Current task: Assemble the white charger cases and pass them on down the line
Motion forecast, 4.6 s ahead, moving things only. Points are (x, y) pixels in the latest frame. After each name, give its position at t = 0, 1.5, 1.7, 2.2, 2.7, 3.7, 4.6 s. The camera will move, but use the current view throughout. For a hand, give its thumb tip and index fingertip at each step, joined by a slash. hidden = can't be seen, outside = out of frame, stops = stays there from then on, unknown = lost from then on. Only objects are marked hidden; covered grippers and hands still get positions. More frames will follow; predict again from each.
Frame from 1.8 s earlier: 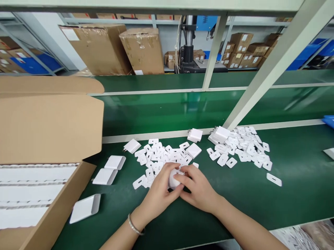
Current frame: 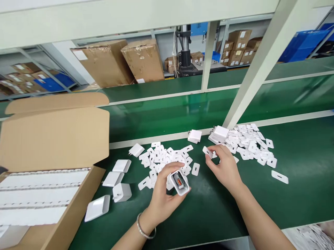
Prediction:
white charger case: (178, 182) (180, 177) (181, 179) (180, 179) (181, 178) (184, 189) (181, 184)
white slotted cover plate: (208, 151) (180, 183) (179, 186) (179, 184) (179, 183) hidden hidden
left hand: (187, 185)/(180, 169) (175, 187)/(182, 175) (175, 188)/(183, 170) (175, 187)/(184, 173) (176, 181)/(183, 173) (184, 203)/(181, 177) (178, 196)/(179, 174)
right hand: (209, 154)/(207, 152) (182, 182)/(181, 175) (182, 185)/(182, 172) (185, 182)/(183, 177) (180, 183)/(182, 176) (184, 199)/(185, 180) (187, 196)/(182, 177)

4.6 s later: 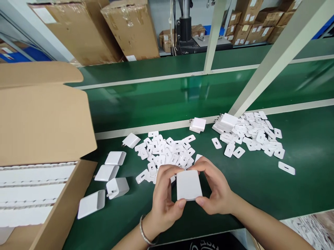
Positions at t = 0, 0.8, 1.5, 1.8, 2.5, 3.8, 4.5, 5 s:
white charger case: (188, 185) (188, 172) (180, 165) (185, 167) (180, 168) (187, 176) (186, 170) (180, 171)
white slotted cover plate: hidden (189, 183) (190, 175) (190, 171) (181, 170) (189, 183) (190, 172) (191, 173)
left hand: (185, 198)/(184, 171) (181, 182)/(184, 163) (179, 170)/(175, 165) (181, 172)/(181, 161) (172, 169)/(178, 160) (180, 179)/(188, 166) (184, 175)/(187, 163) (180, 172)/(187, 164)
right hand: (196, 200)/(189, 175) (188, 182)/(187, 163) (185, 177)/(185, 158) (185, 177)/(187, 159) (188, 179)/(187, 160) (195, 172)/(186, 164) (196, 163)/(185, 160) (189, 176)/(184, 164)

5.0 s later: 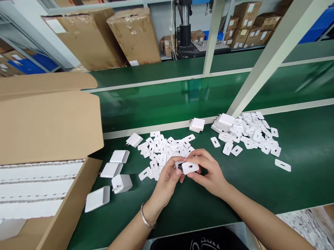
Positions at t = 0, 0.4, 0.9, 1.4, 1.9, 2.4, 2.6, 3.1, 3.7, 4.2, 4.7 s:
white charger case: (181, 166) (173, 159) (179, 162) (178, 162) (182, 163) (186, 166) (187, 166) (186, 165) (188, 167) (188, 166) (188, 169)
white slotted cover plate: (190, 167) (198, 159) stops
white slotted cover plate: (215, 142) (216, 142) (216, 142) (194, 156) (186, 166) (188, 171) (188, 171) (186, 170) (188, 173) (189, 170) (186, 178)
left hand: (181, 167)/(186, 160) (164, 156)/(173, 153) (168, 158)/(178, 157) (171, 158)/(178, 157) (183, 165)/(185, 156) (184, 169)/(188, 161) (182, 170)/(189, 162) (182, 166)/(189, 157) (182, 169)/(192, 161) (185, 169)/(191, 158) (181, 175)/(191, 163)
right hand: (189, 170)/(184, 159) (198, 150)/(199, 140) (218, 144)/(216, 144) (195, 156)/(191, 154) (191, 163)/(185, 164) (188, 166)/(187, 154) (189, 165)/(183, 161) (189, 164)/(185, 158) (188, 169)/(189, 164) (193, 161)/(190, 163) (184, 177)/(186, 163)

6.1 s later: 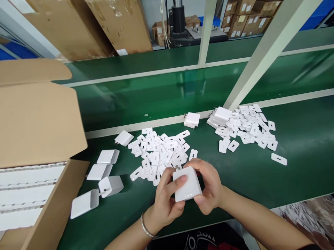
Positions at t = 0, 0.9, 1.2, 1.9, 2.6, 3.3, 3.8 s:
white charger case: (111, 186) (111, 186) (111, 186) (111, 186) (111, 186) (116, 199) (120, 192)
white charger case: (186, 183) (182, 170) (182, 172) (172, 161) (113, 177) (123, 198) (126, 191)
white slotted cover plate: (190, 197) (184, 181) (184, 184) hidden hidden hidden hidden
left hand: (183, 203)/(187, 177) (176, 185)/(176, 159) (178, 189)/(175, 161) (179, 168)/(169, 152) (118, 181)/(108, 168) (119, 206)/(120, 185) (117, 201)/(121, 182)
right hand: (194, 199)/(184, 173) (182, 182)/(179, 159) (190, 182)/(179, 161) (180, 173)/(170, 164) (184, 164)/(180, 156) stops

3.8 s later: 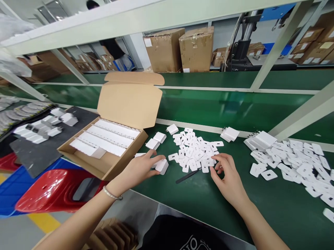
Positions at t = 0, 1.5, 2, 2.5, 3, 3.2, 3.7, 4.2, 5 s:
white charger case: (159, 166) (100, 151) (103, 152) hidden hidden hidden hidden hidden hidden
white charger case: (163, 167) (104, 153) (107, 153) hidden hidden hidden hidden hidden hidden
white charger case: (231, 133) (231, 133) (231, 133) (231, 133) (231, 133) (235, 137) (225, 141) (207, 157) (202, 157)
white slotted cover plate: hidden hidden hidden hidden hidden hidden (248, 155) (240, 158) (233, 153)
left hand: (157, 169)/(163, 159) (105, 154)/(95, 144) (105, 153)/(91, 147) (105, 149)/(90, 139) (214, 147)/(219, 131) (233, 146)/(239, 130) (223, 147)/(229, 138) (210, 164)/(215, 145) (204, 162)/(207, 152)
right hand: (212, 166)/(210, 160) (209, 162)/(210, 157) (209, 162)/(210, 158) (230, 154)/(231, 149) (233, 162)/(234, 154) (245, 161)/(246, 153) (238, 164)/(238, 157) (240, 162)/(237, 155) (234, 157)/(230, 157)

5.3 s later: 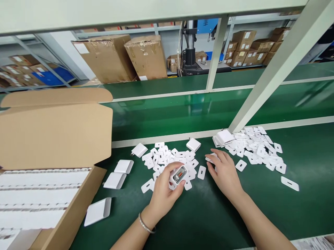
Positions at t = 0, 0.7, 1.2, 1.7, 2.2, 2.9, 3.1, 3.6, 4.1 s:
white charger case: (178, 176) (157, 168) (180, 179) (184, 185) (184, 184) (175, 172) (170, 164) (176, 169) (185, 178)
white slotted cover plate: (211, 158) (210, 158) (210, 158) (210, 158) (210, 158) (210, 158) (210, 158) (214, 160) (187, 179)
black tweezers: hidden (180, 196) (221, 180) (216, 187) (214, 186) (215, 176) (192, 185) (187, 196) (187, 196)
left hand: (181, 177)/(181, 165) (162, 168)/(160, 159) (187, 183)/(183, 169) (194, 194)/(189, 174) (195, 194)/(188, 175) (182, 174)/(180, 162) (172, 165)/(173, 157) (176, 170)/(180, 163) (185, 180)/(191, 170)
right hand: (209, 161)/(204, 158) (186, 196)/(182, 195) (215, 179)/(203, 176) (205, 189)/(196, 186) (205, 189)/(196, 185) (208, 173)/(201, 171) (197, 174)/(187, 173) (215, 159)/(212, 159) (194, 174)/(189, 174)

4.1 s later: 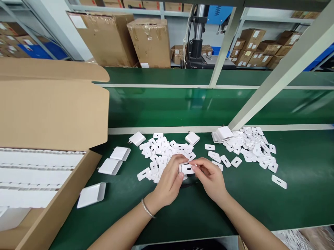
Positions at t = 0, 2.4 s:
white charger case: (184, 169) (189, 174)
left hand: (183, 171)/(190, 162) (194, 173)/(192, 173)
right hand: (193, 166)/(188, 166) (249, 89)/(242, 95)

